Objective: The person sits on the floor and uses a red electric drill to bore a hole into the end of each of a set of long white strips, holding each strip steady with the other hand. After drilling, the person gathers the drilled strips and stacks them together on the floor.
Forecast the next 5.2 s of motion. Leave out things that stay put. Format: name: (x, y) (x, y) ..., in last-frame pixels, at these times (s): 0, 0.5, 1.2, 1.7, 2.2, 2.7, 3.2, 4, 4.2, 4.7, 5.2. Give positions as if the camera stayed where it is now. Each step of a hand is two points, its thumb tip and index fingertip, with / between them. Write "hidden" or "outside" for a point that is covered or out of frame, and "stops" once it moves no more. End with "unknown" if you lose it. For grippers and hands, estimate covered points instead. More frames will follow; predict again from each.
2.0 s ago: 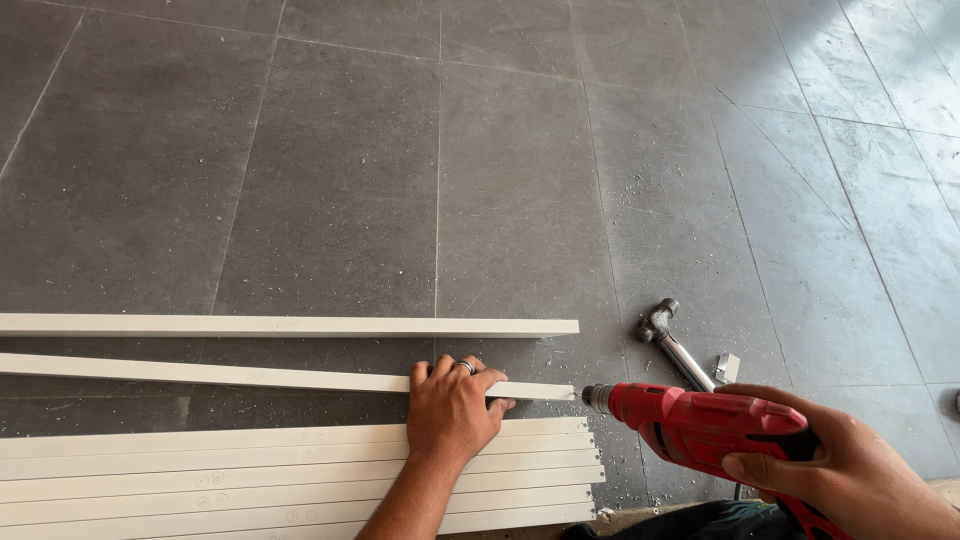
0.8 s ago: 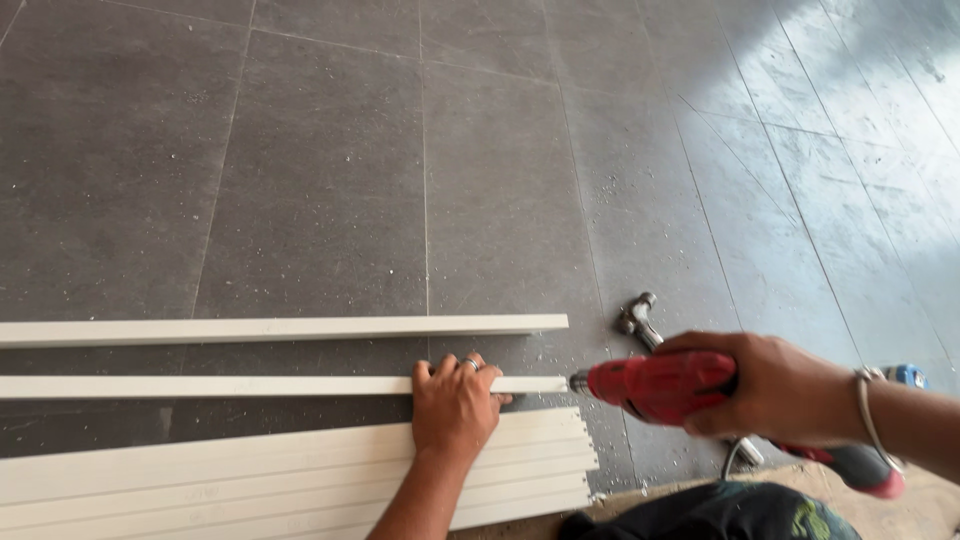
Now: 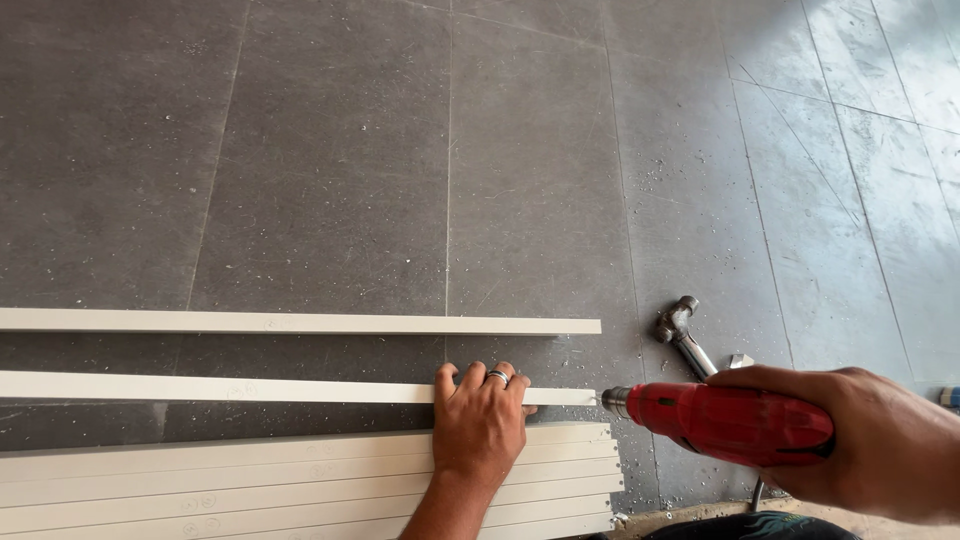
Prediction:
red electric drill: (727, 423) (723, 428) (720, 422) (720, 424) (720, 425) (722, 427) (718, 427) (715, 418) (714, 415) (709, 406) (696, 404)
long white strip: (297, 390) (300, 392) (296, 391) (295, 390) (292, 389) (291, 391) (296, 390) (292, 386) (291, 382) (285, 383) (282, 377)
right hand: (757, 483)/(703, 390) (769, 485)/(707, 391) (761, 477)/(696, 389) (769, 479)/(696, 392) (778, 476)/(695, 393) (783, 475)/(695, 391) (791, 476)/(698, 391) (771, 463)/(687, 382) (770, 458)/(685, 377) (762, 456)/(693, 370) (762, 445)/(685, 381)

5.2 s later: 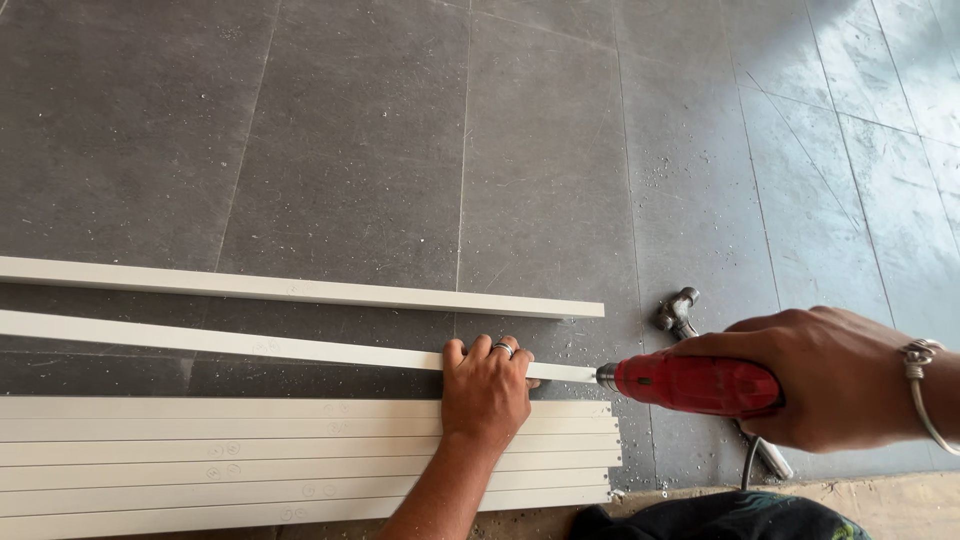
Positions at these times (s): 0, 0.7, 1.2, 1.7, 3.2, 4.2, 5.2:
red electric drill: (693, 384) (771, 363) (767, 488) (749, 470) (705, 411) (672, 328) (702, 399)
long white strip: (297, 348) (308, 352) (306, 373) (304, 388) stops
long white strip: (302, 289) (302, 289) (302, 289) (318, 290) (289, 332) stops
left hand: (531, 373)/(520, 364) (538, 384)/(513, 364) (534, 383)/(512, 366) (485, 322)/(476, 274) (530, 373)/(502, 351) (526, 366)/(496, 344) (521, 373)/(519, 357)
right hand: (754, 422)/(682, 363) (821, 426)/(756, 324) (714, 488)/(726, 410) (675, 466)/(689, 396) (721, 440)/(737, 388) (640, 329)/(651, 310) (758, 450)/(696, 369)

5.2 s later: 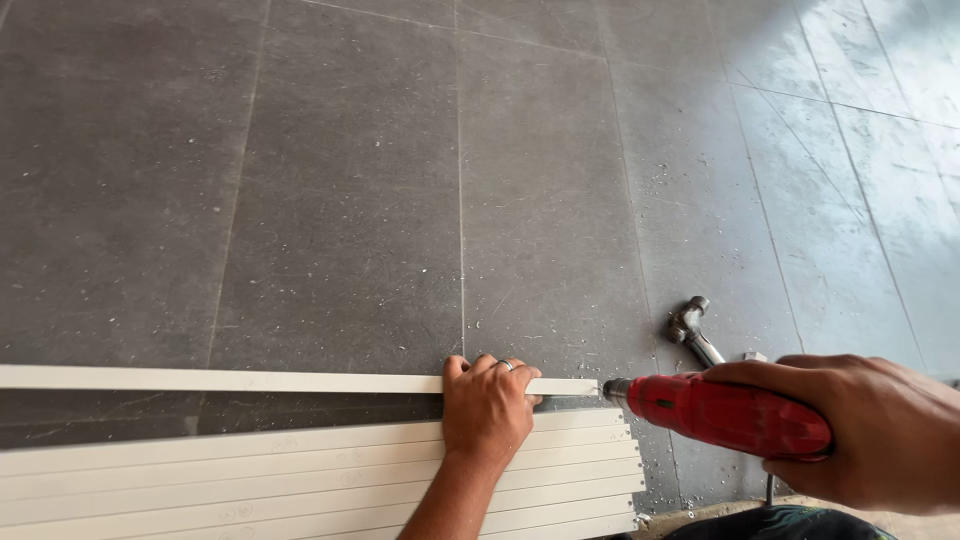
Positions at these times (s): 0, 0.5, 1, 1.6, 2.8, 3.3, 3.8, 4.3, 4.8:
right hand: (785, 468)/(714, 384) (785, 469)/(708, 386) (781, 459)/(699, 373) (776, 448)/(698, 371) (777, 443)/(692, 369) (777, 439)/(695, 367) (783, 441)/(695, 368) (778, 440)/(691, 369) (772, 430)/(686, 360)

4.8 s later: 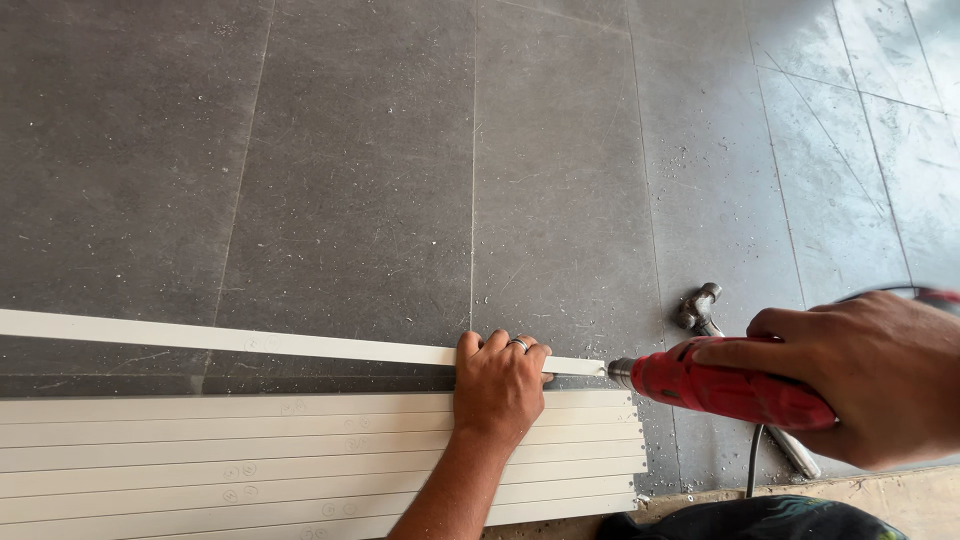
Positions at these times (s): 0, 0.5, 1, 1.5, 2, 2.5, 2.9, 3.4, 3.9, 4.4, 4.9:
red electric drill: (726, 384) (724, 379) (724, 377) (707, 371) (689, 373) (690, 374) (698, 370) (752, 333) (824, 482) (739, 398) (724, 382)
long white strip: (302, 343) (298, 342) (298, 344) (301, 343) (300, 338) (301, 341) (314, 342) (312, 341) (301, 337) (293, 339) (283, 334)
left hand: (545, 369)/(539, 354) (544, 367)/(539, 352) (546, 364)/(541, 351) (563, 373)/(535, 353) (564, 372)/(536, 353) (558, 372)/(532, 351) (547, 373)/(522, 349) (545, 371)/(519, 348) (536, 368)/(513, 347) (546, 369)/(520, 347) (555, 366)/(529, 346)
right hand: (782, 418)/(697, 345) (785, 411)/(703, 346) (782, 407)/(691, 339) (770, 407)/(687, 345) (741, 403)/(649, 351) (742, 405)/(655, 353) (739, 397)/(667, 360) (811, 380)/(725, 306) (813, 505)/(833, 431) (763, 453)/(750, 372) (748, 430)/(739, 354)

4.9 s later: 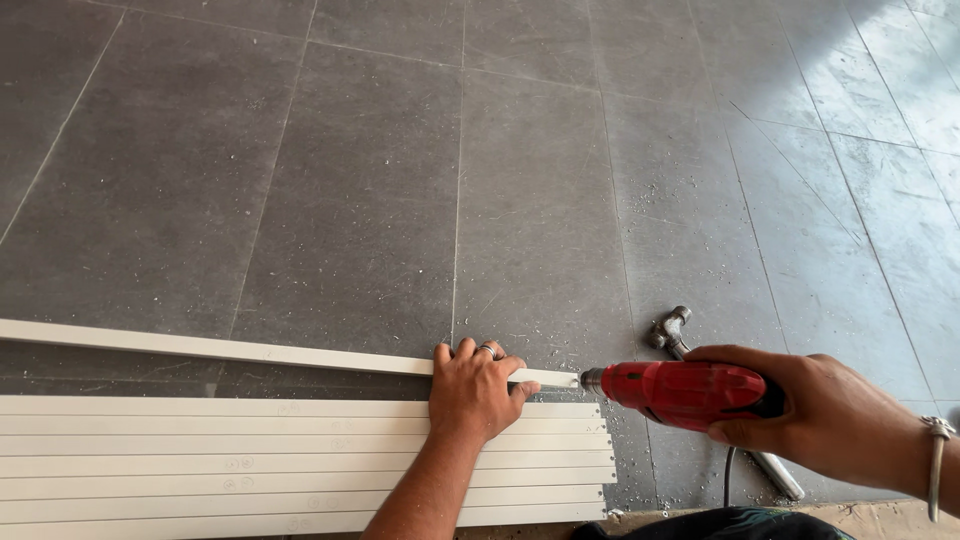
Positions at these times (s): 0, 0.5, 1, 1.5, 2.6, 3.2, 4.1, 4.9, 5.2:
red electric drill: (684, 393) (664, 372) (668, 371) (671, 377) (736, 348) (704, 398) (685, 394) (717, 425) (712, 412)
long white strip: (290, 354) (288, 355) (282, 355) (292, 356) (297, 357) (306, 358) (297, 357) (312, 358) (306, 359)
right hand: (703, 436)/(699, 368) (686, 399)/(670, 338) (692, 408)/(678, 344) (695, 410)/(678, 349) (751, 383)/(747, 325) (707, 438)/(700, 372) (684, 433)/(668, 372) (745, 482)/(719, 397) (737, 467)/(710, 381)

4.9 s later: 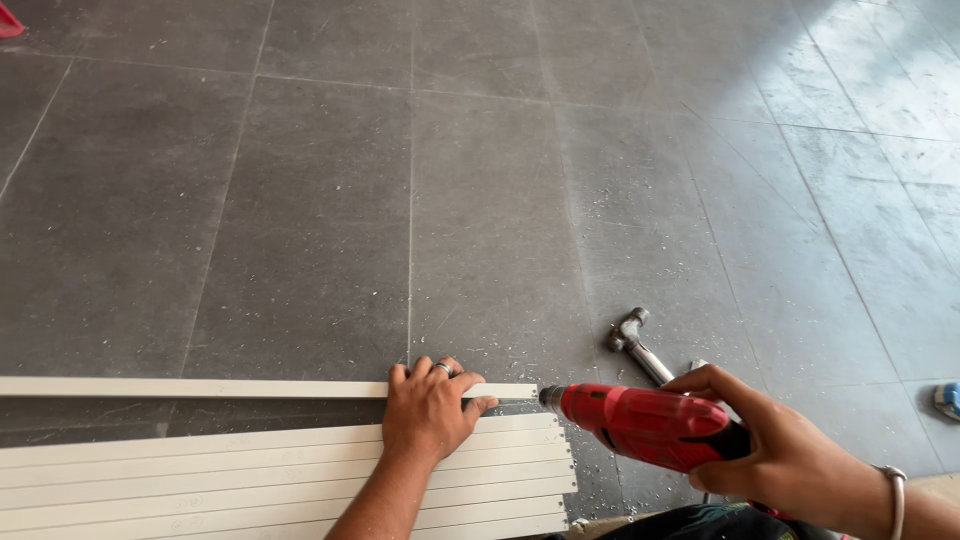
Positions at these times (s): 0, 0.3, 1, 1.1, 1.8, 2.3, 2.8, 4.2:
red electric drill: (653, 426) (641, 412) (631, 385) (667, 396) (818, 534) outside outside outside
long white strip: (276, 438) (276, 438) (276, 438) (276, 438) (276, 438) (276, 438) (159, 468) (182, 388)
long white strip: (269, 388) (258, 389) (255, 388) (258, 389) (242, 394) (225, 448) (153, 462) (186, 376)
bunch of long white strips: (285, 490) (285, 490) (285, 490) (285, 490) (285, 490) (285, 490) (165, 526) (186, 448)
small bunch of long white strips: hidden hidden hidden hidden hidden outside outside (218, 454)
left hand: (495, 402)/(473, 384) (498, 402)/(477, 386) (499, 401)/(480, 384) (498, 400)/(480, 381) (362, 392)/(343, 359) (420, 501)/(399, 387) outside/(405, 421) (341, 408)/(252, 362)
right hand: (700, 480)/(674, 396) (690, 465)/(664, 381) (684, 423)/(650, 353) (715, 437)/(685, 362) (741, 494)/(776, 463) (751, 517)/(795, 497) outside/(696, 487) (563, 397)/(570, 400)

